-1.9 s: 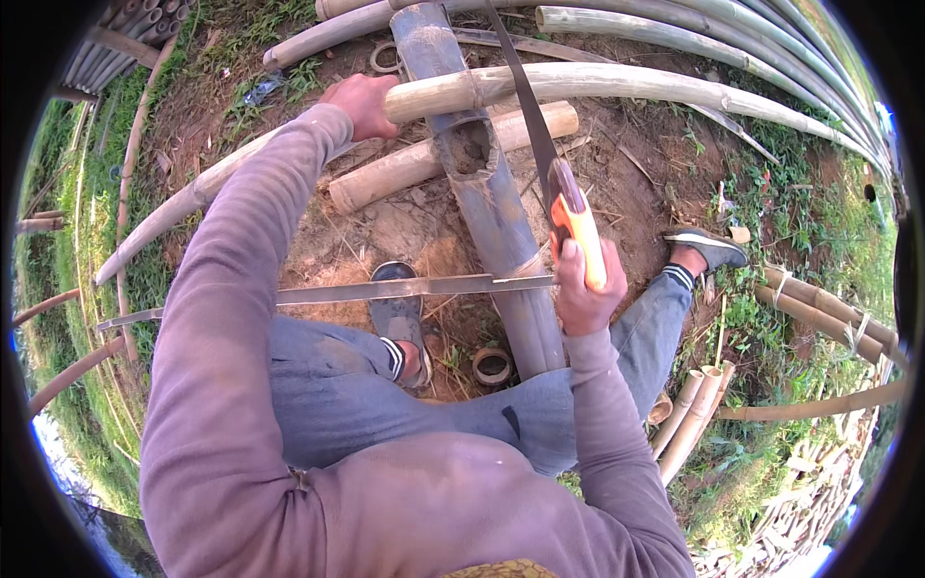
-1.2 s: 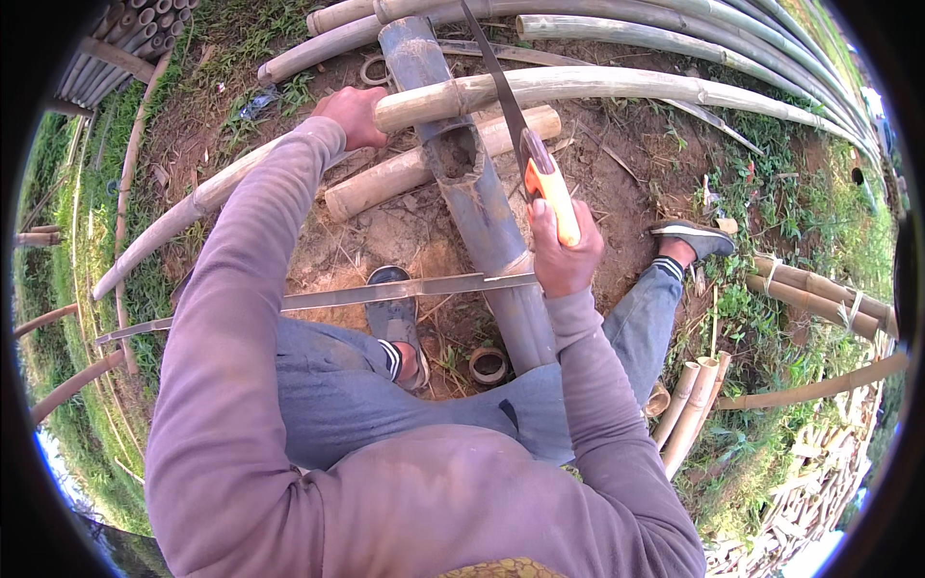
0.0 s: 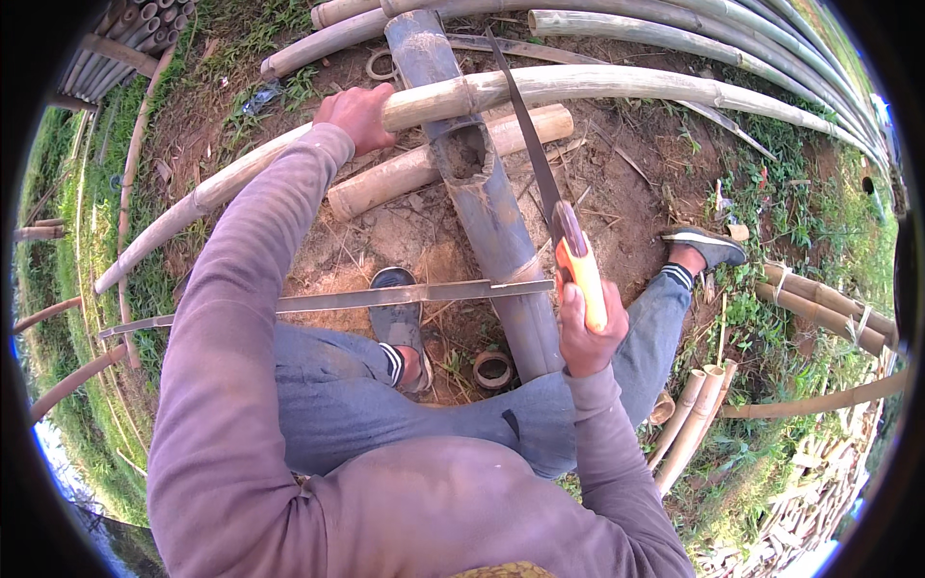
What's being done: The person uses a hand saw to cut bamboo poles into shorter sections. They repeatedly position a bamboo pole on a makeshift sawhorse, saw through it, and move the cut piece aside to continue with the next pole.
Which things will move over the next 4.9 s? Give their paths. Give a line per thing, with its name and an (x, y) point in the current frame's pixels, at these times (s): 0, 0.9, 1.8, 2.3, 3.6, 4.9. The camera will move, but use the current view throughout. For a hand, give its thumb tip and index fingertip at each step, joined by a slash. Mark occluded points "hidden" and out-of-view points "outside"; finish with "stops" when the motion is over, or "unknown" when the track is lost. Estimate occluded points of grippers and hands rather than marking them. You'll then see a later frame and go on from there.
hand saw with orange handle: (552, 202) (554, 230) (559, 250) (554, 232) (529, 116) (537, 149)
shorter bamboo pole section: (282, 147) (282, 149) (284, 148) (284, 149) (263, 158) (281, 156)
right hand: (566, 283)/(573, 280) (564, 315)/(571, 309) (562, 335)/(574, 329) (562, 313)/(570, 308) (529, 192)/(541, 177) (541, 227)/(551, 228)

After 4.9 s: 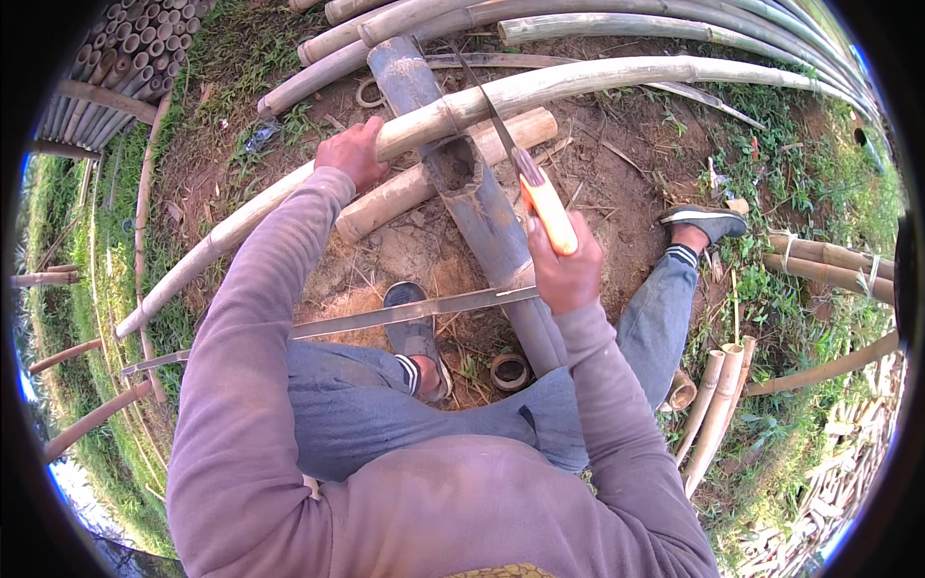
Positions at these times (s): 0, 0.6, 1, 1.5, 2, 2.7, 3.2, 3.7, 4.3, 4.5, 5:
hand saw with orange handle: (515, 152) (553, 261) (527, 191) (537, 218) (532, 186) (598, 194) (574, 326) (574, 326) (574, 326) (574, 326) (590, 268)
shorter bamboo pole section: (286, 188) (289, 190) (288, 180) (288, 178) (287, 166) (279, 201) (252, 252) (281, 247) (260, 559) (297, 568) (318, 500)
long pale bamboo pole: (676, 69) (660, 70) (672, 63) (663, 64) (667, 59) (647, 64) stops
left hand: (384, 162)/(378, 128) (378, 172)/(374, 138) (377, 156)/(372, 124) (377, 156)/(371, 122) (372, 147)/(367, 115) (360, 201)/(359, 142) (359, 225)/(351, 194) (472, 226)/(463, 172) (291, 491)/(267, 474) (328, 540)/(302, 530) (336, 483)/(312, 474)
right hand: (532, 226)/(543, 225) (562, 326)/(575, 320) (536, 257)/(549, 253) (547, 291)/(558, 281) (548, 263)/(560, 259) (591, 288)/(605, 276) (579, 105)/(583, 94) (714, 34)/(694, 29) (301, 249)/(302, 226) (454, 186)/(454, 165) (594, 249)/(600, 232)

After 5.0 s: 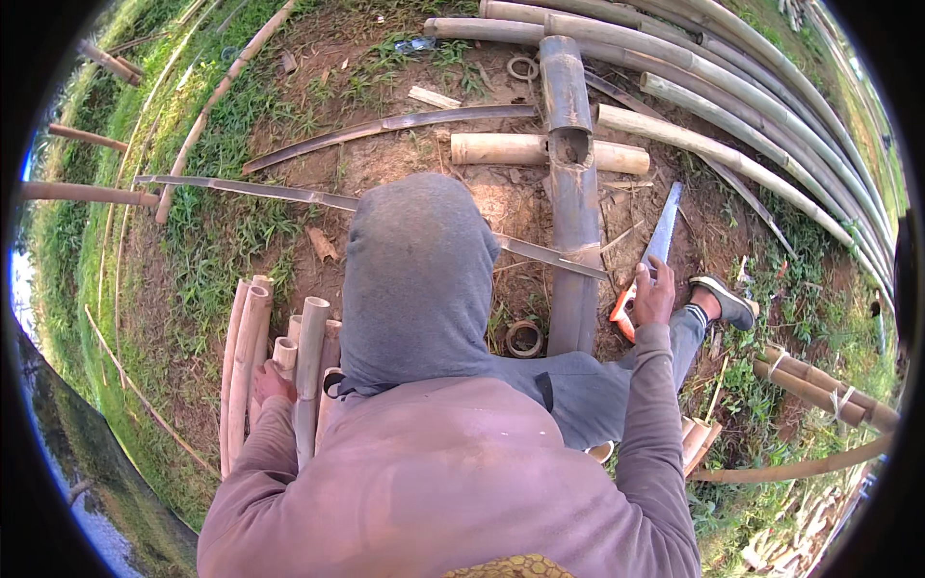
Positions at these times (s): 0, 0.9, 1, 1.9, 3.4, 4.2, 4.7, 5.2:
hand saw with orange handle: (653, 257) (669, 261) (668, 262) (647, 278) (647, 278) (647, 278) (647, 278) (654, 266)
shorter bamboo pole section: (280, 373) hidden hidden (257, 367) (257, 367) hidden hidden hidden
long pale bamboo pole: (744, 163) (765, 180) (784, 187) (621, 116) (470, 76) (539, 90) (582, 108) (612, 121)
thin bamboo measuring strip: (344, 202) (344, 202) (344, 202) (344, 202) (362, 113) (386, 105) (443, 83) (452, 81)
left hand: (289, 379)/(271, 358) (602, 142)/(610, 111) (619, 148)/(626, 119) (336, 157)/(350, 76) (388, 112)/(382, 108) (397, 113)/(391, 81) (491, 103)/(507, 81) (487, 95)/(504, 75)
right hand: (642, 267)/(651, 258) (627, 300)/(637, 299) (629, 299)/(638, 298) (585, 110)/(562, 117) (569, 169)/(575, 142) (559, 128)/(565, 105) (565, 116)/(578, 94) (611, 305)/(633, 308)

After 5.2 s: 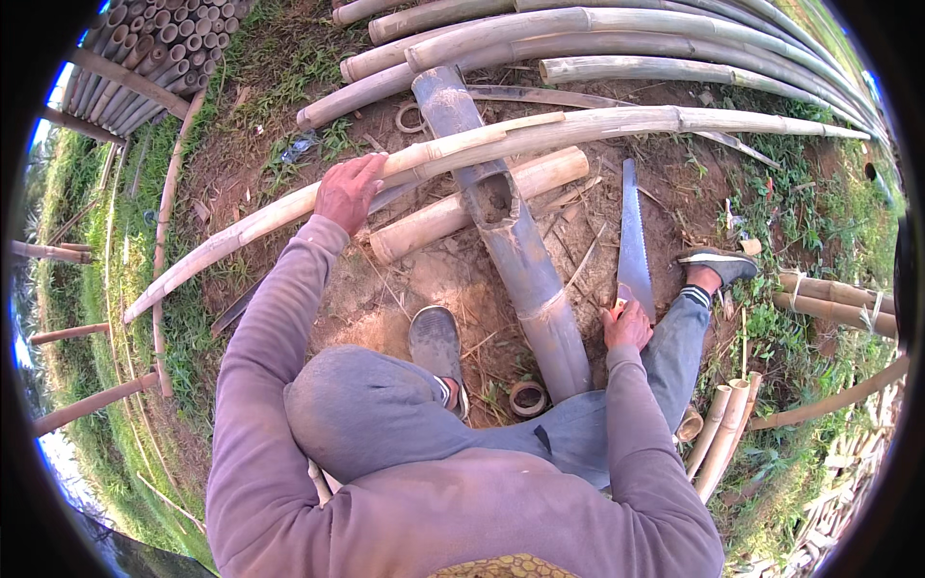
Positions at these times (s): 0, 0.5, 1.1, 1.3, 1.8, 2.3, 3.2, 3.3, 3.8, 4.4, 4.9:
hand saw with orange handle: (633, 257) (632, 264) (587, 298) (564, 286) (561, 278) (557, 263) (672, 279) (673, 273) (574, 224) (554, 213) (547, 216)
thin bamboo measuring strip: (340, 185) (343, 180) (337, 182) (331, 183) (335, 180) (331, 181) (346, 294) (347, 315) stops
left hand: (378, 184)/(384, 153) (372, 183)/(378, 154) (371, 181)/(378, 152) (374, 180)/(379, 151) (376, 181)/(380, 153) (376, 181)/(381, 152) (403, 290)/(408, 257) (400, 265)/(399, 227) (388, 202)/(385, 162) (502, 135)/(481, 136) (510, 134)/(476, 136)
right hand: (605, 316)/(628, 308) (604, 325)/(628, 316) (596, 390)/(614, 366) (582, 381)/(600, 355) (581, 373)/(596, 346) (584, 370)/(596, 341) (646, 385)/(677, 351) (643, 380)/(677, 343) (580, 329)/(618, 295) (572, 303)/(600, 277) (564, 308)/(593, 280)

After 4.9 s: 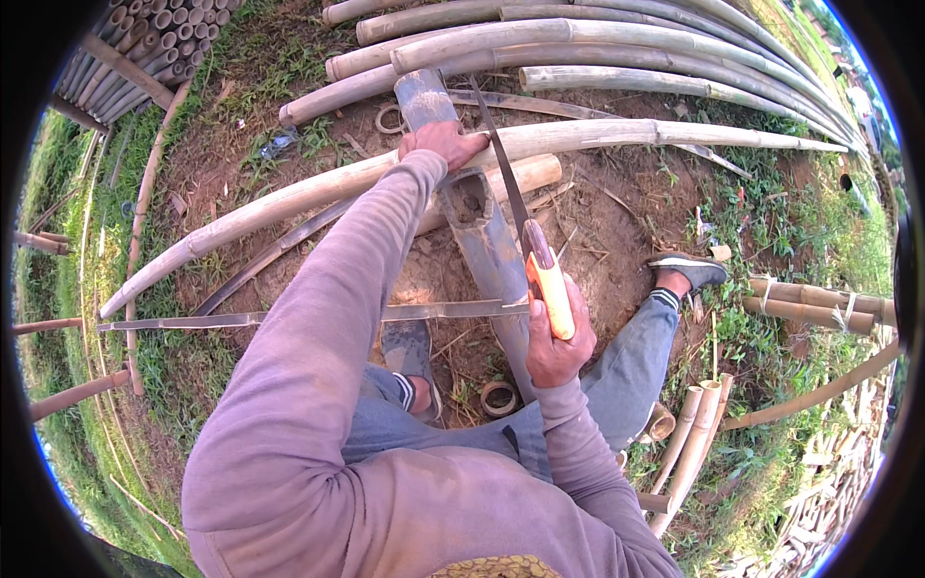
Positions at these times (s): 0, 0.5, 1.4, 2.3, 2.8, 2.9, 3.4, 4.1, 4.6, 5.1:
hand saw with orange handle: (520, 214) (526, 245) (515, 187) (508, 147) (507, 153) (505, 150) (507, 145) (518, 218) (511, 192) (502, 160)
long pale bamboo pole: (499, 144) (496, 145) (496, 147) (488, 147) (486, 148) stops
left hand: (487, 138)/(453, 139) (482, 140)/(453, 137) (464, 160)/(445, 131) (415, 180)/(409, 152) (413, 179)/(412, 150) (413, 179)/(413, 149) (413, 179)/(410, 147) stops
right hand: (534, 303)/(563, 277) (546, 330)/(567, 304) (527, 260)/(553, 231) (531, 216)/(548, 193) (537, 230)/(548, 211) (536, 213)/(545, 195) (535, 198)/(543, 180) (546, 295)/(559, 267) (543, 269)/(557, 244) (522, 231)/(538, 214)

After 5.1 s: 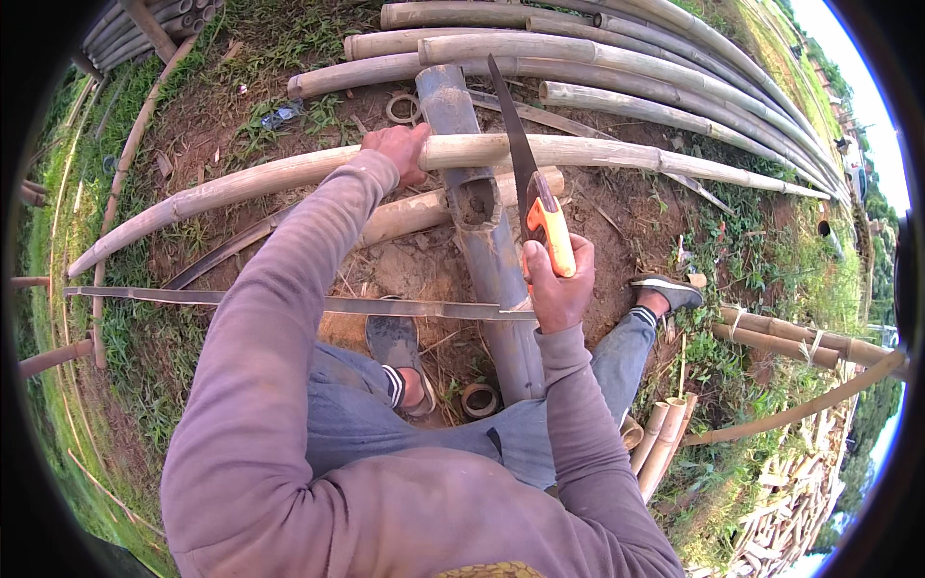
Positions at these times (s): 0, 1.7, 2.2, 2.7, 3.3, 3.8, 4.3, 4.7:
hand saw with orange handle: (526, 171) (533, 246) (538, 275) (538, 289) (529, 227) (532, 232) (532, 245) (532, 282)
long pale bamboo pole: (491, 149) (509, 157) (520, 152) (502, 152) (496, 151) stops
left hand: (421, 175)/(419, 140) (438, 182)/(436, 153) (432, 178)/(430, 147) (427, 175)/(426, 145) (430, 174)/(431, 146) (433, 182)/(436, 154) (430, 173)/(430, 147) (428, 171)/(427, 146)
right hand: (538, 242)/(551, 228) (537, 323)/(541, 323) (535, 346)/(543, 340) (538, 365)/(544, 360) (539, 296)/(546, 297) (541, 301)/(545, 303) (537, 309)/(544, 309) (533, 354)/(542, 347)

